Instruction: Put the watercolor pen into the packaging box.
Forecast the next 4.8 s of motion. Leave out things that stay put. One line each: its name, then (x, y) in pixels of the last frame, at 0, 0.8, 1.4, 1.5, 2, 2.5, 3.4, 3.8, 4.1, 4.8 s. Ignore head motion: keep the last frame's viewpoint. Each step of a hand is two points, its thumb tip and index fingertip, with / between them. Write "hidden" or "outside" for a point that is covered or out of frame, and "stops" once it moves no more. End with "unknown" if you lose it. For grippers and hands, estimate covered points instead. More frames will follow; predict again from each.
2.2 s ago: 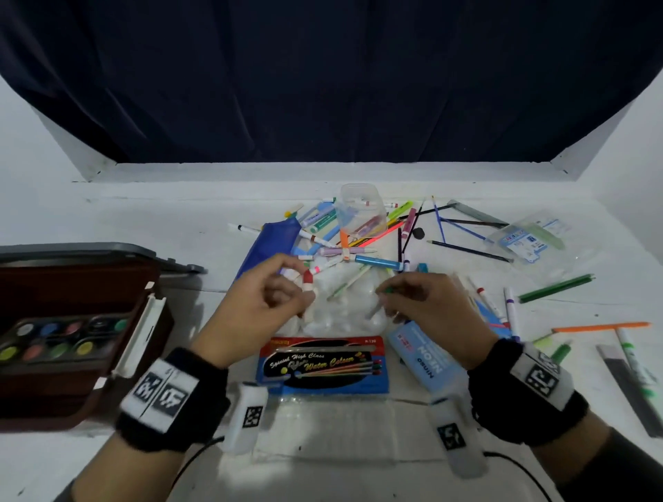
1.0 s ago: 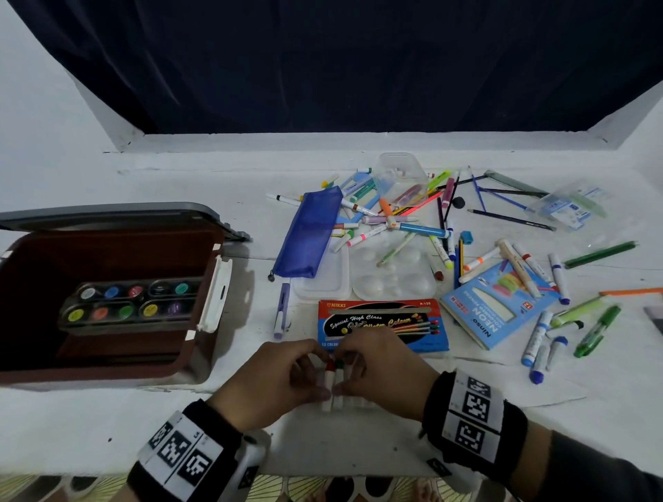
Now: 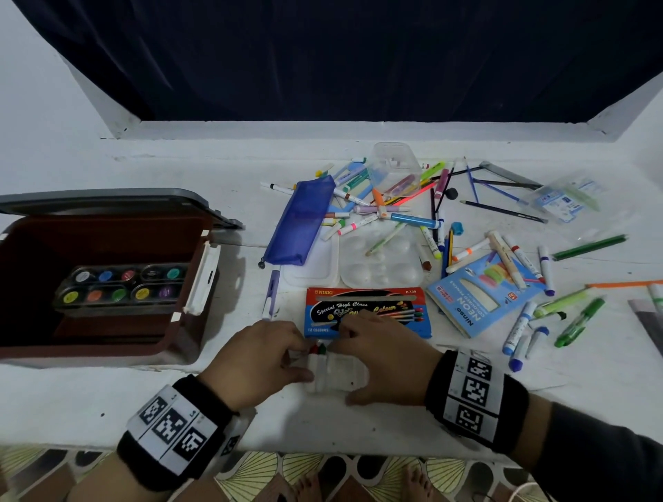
red and blue water colour box: (367, 312) (367, 312) (367, 312) (367, 312) (370, 314) (328, 324) (308, 328) (306, 343) stops
clear ribbed plastic tray: (354, 373) (352, 371) (353, 372) (353, 373) (435, 384) (436, 337) (399, 322) (396, 337) (389, 343) (383, 342)
red-tipped white pen: (313, 364) (329, 355) (330, 369) (330, 369) (414, 379) (421, 329) (380, 313) (374, 332) (372, 343) hidden
dark green-tipped white pen: (321, 367) (316, 349) (319, 367) (319, 367) (402, 379) (409, 326) (371, 303) hidden hidden hidden
left hand: (319, 375)/(316, 349) (330, 364)/(328, 348) (332, 381)/(325, 342) (331, 383)/(321, 345) (369, 349)/(386, 286) (340, 356)/(356, 293) (322, 367)/(328, 296) (315, 379)/(331, 310) (320, 377)/(334, 311) (328, 376)/(332, 303)
right hand: (339, 403)/(329, 352) (336, 398)/(335, 359) (340, 396)/(333, 355) (341, 399)/(336, 353) (433, 410)/(411, 341) (441, 363)/(427, 297) (397, 345)/(386, 293) (392, 359)/(376, 302) (395, 370)/(362, 307) (379, 369)/(358, 301)

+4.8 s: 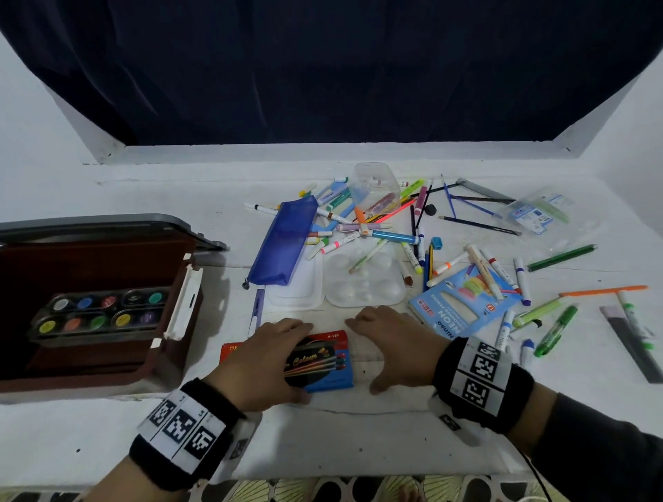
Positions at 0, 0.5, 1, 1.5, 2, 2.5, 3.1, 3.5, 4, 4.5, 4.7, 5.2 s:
clear ribbed plastic tray: (369, 358) (388, 359) stops
indigo-tipped white pen: (504, 363) (504, 363) (504, 363) (506, 374) (511, 363) (426, 321) (365, 344) (355, 344) (359, 357) stops
blue-tipped white pen: (526, 354) (533, 357) (538, 360) (537, 361) (531, 347) (530, 310) (403, 336) (391, 339) (390, 337) (370, 343) (365, 349) (360, 355)
left hand: (314, 395)/(317, 320) (413, 325)/(407, 319) (501, 373)/(526, 361) (525, 392)/(533, 381) (527, 371)/(522, 374) (413, 327)/(428, 318) (368, 330)/(373, 327) (368, 345)/(365, 334) (351, 348)/(347, 351) (350, 379)/(345, 332) (351, 378)/(342, 331) (350, 381)/(337, 332)
right hand: (364, 385)/(343, 317) (471, 319)/(481, 314) (540, 354)/(518, 340) (533, 360)/(518, 347) (536, 340)/(521, 339) (506, 320)/(509, 314) (399, 339)/(387, 326) (389, 339)/(381, 329) (383, 337)/(378, 328) (358, 339)/(362, 327) (353, 348)/(361, 331) (354, 362)/(355, 344)

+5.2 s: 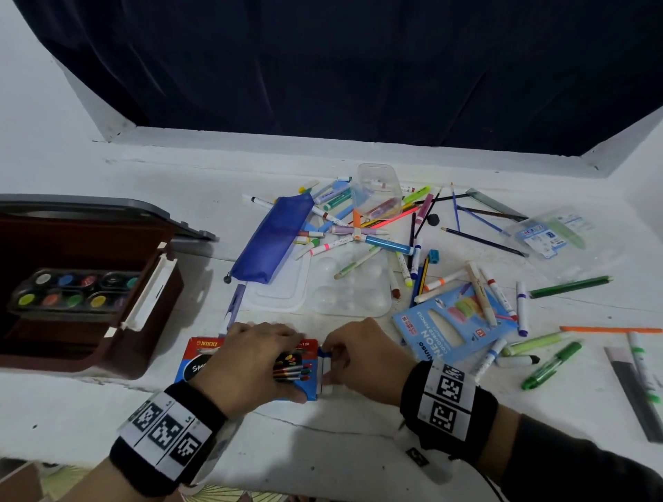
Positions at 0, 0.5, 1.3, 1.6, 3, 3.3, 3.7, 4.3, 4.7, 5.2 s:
brown-tipped white pen: (394, 283) (394, 283) hidden hidden (348, 343) (335, 360) (338, 368) (338, 365) (338, 368) (338, 371)
black-tipped white pen: (518, 360) hidden hidden hidden (386, 336) (357, 355) (351, 357) (347, 367) stops
left hand: (312, 395)/(309, 340) (388, 337)/(380, 328) (447, 318)/(439, 313) (430, 308)/(428, 301) (357, 341)/(352, 329) (342, 359)/(339, 347) (340, 375)/(344, 345) (340, 382)/(333, 348) (341, 380)/(340, 343) (343, 378)/(338, 344)
right hand: (319, 375)/(324, 355) (468, 331)/(476, 322) (522, 356)/(503, 343) (519, 329)/(505, 322) (382, 327)/(387, 322) (356, 342)/(356, 342) (346, 352)/(352, 341) (334, 375)/(346, 365) (336, 375)/(346, 356) (342, 363)/(353, 352)

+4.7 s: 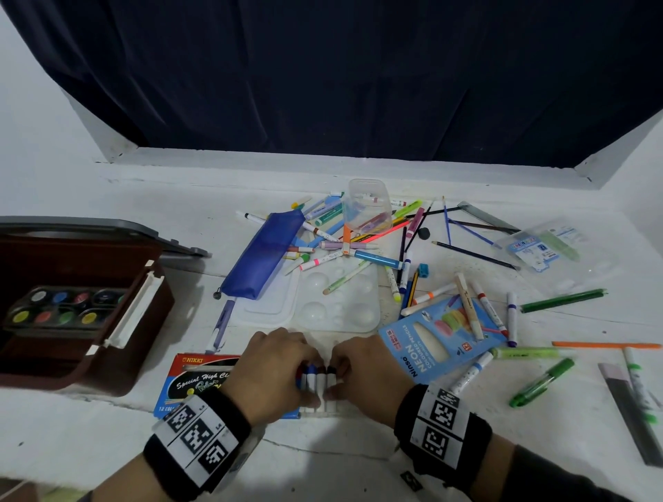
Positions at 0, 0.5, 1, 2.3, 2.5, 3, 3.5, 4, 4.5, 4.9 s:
light green-tipped white pen: hidden hidden hidden hidden hidden (301, 266) (320, 383) (340, 386) (343, 389) (341, 392)
all-white pen: hidden hidden hidden (396, 278) (400, 292) (385, 303) (350, 376) (355, 387) (353, 389) (350, 392)
left hand: (324, 397)/(325, 360) (326, 396)/(323, 361) (324, 397)/(324, 363) (299, 260)/(301, 262) (301, 263)/(311, 261) (316, 267)/(313, 252) (336, 378)/(333, 365) (354, 385)/(343, 364) (341, 391)/(345, 360) (344, 391)/(342, 366)
right hand: (319, 392)/(330, 373) (324, 381)/(336, 369) (429, 309)/(407, 303) (393, 292)/(393, 286) (399, 295)/(401, 289) (382, 305)/(388, 297) (352, 365)/(351, 358) (354, 366)/(352, 361) (343, 387)/(346, 367) (344, 389)/(347, 367)

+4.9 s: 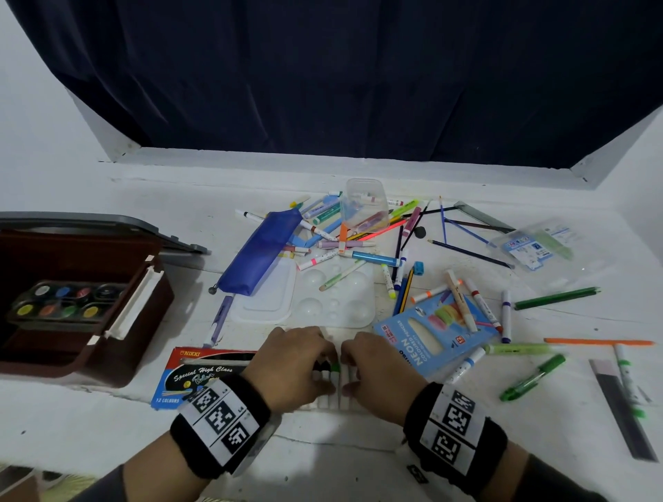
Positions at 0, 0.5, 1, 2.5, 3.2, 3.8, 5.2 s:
orange-tipped white pen: hidden hidden hidden (268, 203) (276, 213) (283, 184) (355, 381)
ochre-tipped white pen: hidden hidden hidden (311, 225) (305, 224) (333, 193) (366, 385)
left hand: (338, 384)/(336, 360) (338, 382)/(330, 360) (346, 367)/(332, 342) (264, 215)/(268, 210) (266, 208)/(266, 206) (289, 185)/(281, 164) (366, 394)/(361, 357)
right hand: (337, 382)/(342, 361) (338, 383)/(345, 365) (336, 364)/(341, 349) (320, 206)/(323, 212) (303, 226)/(307, 218) (331, 194)/(332, 188) (363, 373)/(363, 363)

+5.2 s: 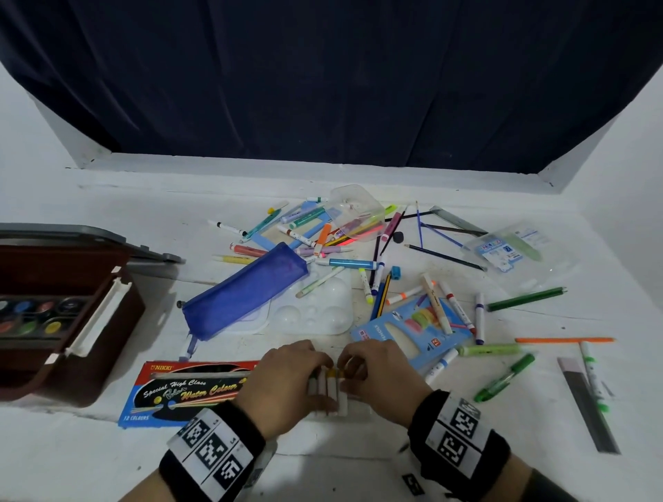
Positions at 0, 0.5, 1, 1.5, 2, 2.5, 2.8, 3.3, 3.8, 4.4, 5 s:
yellow-tipped white pen: (278, 207) (278, 207) (278, 207) (278, 207) (278, 207) (276, 206) (278, 210) (270, 192) (262, 211) (283, 209) (304, 208)
left hand: (342, 402)/(338, 364) (338, 397)/(331, 366) (320, 360)/(320, 358) (318, 357)/(320, 359) (275, 265)/(272, 270) (265, 201)/(264, 196) (276, 209)/(282, 203) (269, 199)/(275, 193) (270, 215)/(269, 211) (289, 232)/(288, 227) (300, 209)/(298, 205)
right hand: (339, 381)/(339, 371) (336, 381)/(335, 374) (331, 385)/(322, 368) (330, 385)/(327, 359) (330, 282)/(330, 275) (324, 243)/(328, 250) (329, 240)/(332, 250) (354, 211)/(348, 224) (387, 244)/(377, 256) (373, 278)/(370, 277) (382, 280)/(374, 278)

